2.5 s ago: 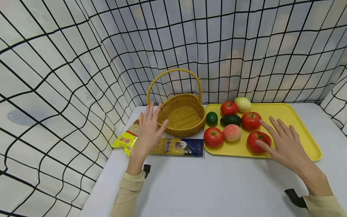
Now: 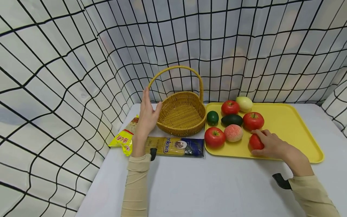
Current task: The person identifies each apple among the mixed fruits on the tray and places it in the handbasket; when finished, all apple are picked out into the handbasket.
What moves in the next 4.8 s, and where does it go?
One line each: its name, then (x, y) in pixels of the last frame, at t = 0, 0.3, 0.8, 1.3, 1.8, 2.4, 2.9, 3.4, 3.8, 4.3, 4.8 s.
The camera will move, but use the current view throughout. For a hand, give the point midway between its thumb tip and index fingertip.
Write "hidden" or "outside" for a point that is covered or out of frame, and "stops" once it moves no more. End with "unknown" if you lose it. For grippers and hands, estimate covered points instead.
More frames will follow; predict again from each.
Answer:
red apple: (257, 142) (260, 142) (272, 133) (239, 132) (195, 119) (173, 109) (171, 115) (169, 113) (173, 115) stops
right hand: (244, 143) (246, 143) (257, 132) (224, 132) (182, 119) (161, 108) (160, 113) (160, 113) (168, 113) (199, 124) (242, 114)

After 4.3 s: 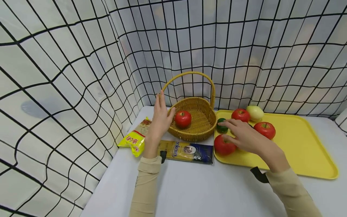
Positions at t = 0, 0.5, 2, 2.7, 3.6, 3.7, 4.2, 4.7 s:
red apple: (265, 130) (265, 130) (262, 130) (263, 130) (280, 121) (290, 119) (295, 107) (220, 108)
right hand: (212, 129) (257, 122) (249, 129) (249, 130) (266, 120) (274, 117) (280, 107) (207, 109)

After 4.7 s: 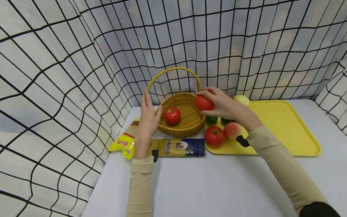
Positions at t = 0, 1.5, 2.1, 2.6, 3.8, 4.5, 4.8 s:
red apple: (204, 102) (185, 106) stops
right hand: (192, 104) (176, 107) (175, 104) (206, 108) (232, 102) (200, 127) (199, 133)

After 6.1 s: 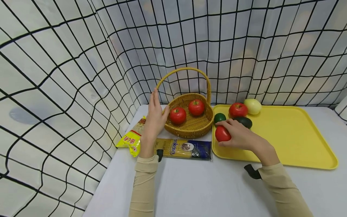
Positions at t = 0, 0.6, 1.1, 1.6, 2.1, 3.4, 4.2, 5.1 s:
red apple: (223, 134) (230, 118) (219, 117) (185, 98) (177, 103) (181, 109) stops
right hand: (210, 134) (216, 118) (206, 117) (173, 99) (167, 103) (180, 109) (239, 112) (255, 109)

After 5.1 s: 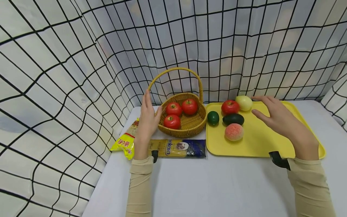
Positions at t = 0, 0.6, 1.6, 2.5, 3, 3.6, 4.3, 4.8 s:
red apple: (230, 107) (230, 107) (230, 107) (225, 107) (229, 101) (242, 116) (243, 123) (232, 125)
right hand: (245, 106) (245, 107) (232, 105) (216, 108) (219, 100) (229, 114) (229, 122) (219, 124)

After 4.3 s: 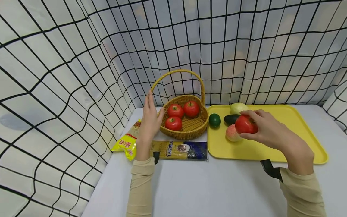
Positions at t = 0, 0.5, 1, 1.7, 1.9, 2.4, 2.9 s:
red apple: (246, 125) (235, 126) (203, 116) (180, 95) (183, 101) (187, 107) (187, 107)
right hand: (232, 124) (221, 126) (193, 115) (170, 97) (172, 100) (176, 104) (177, 105)

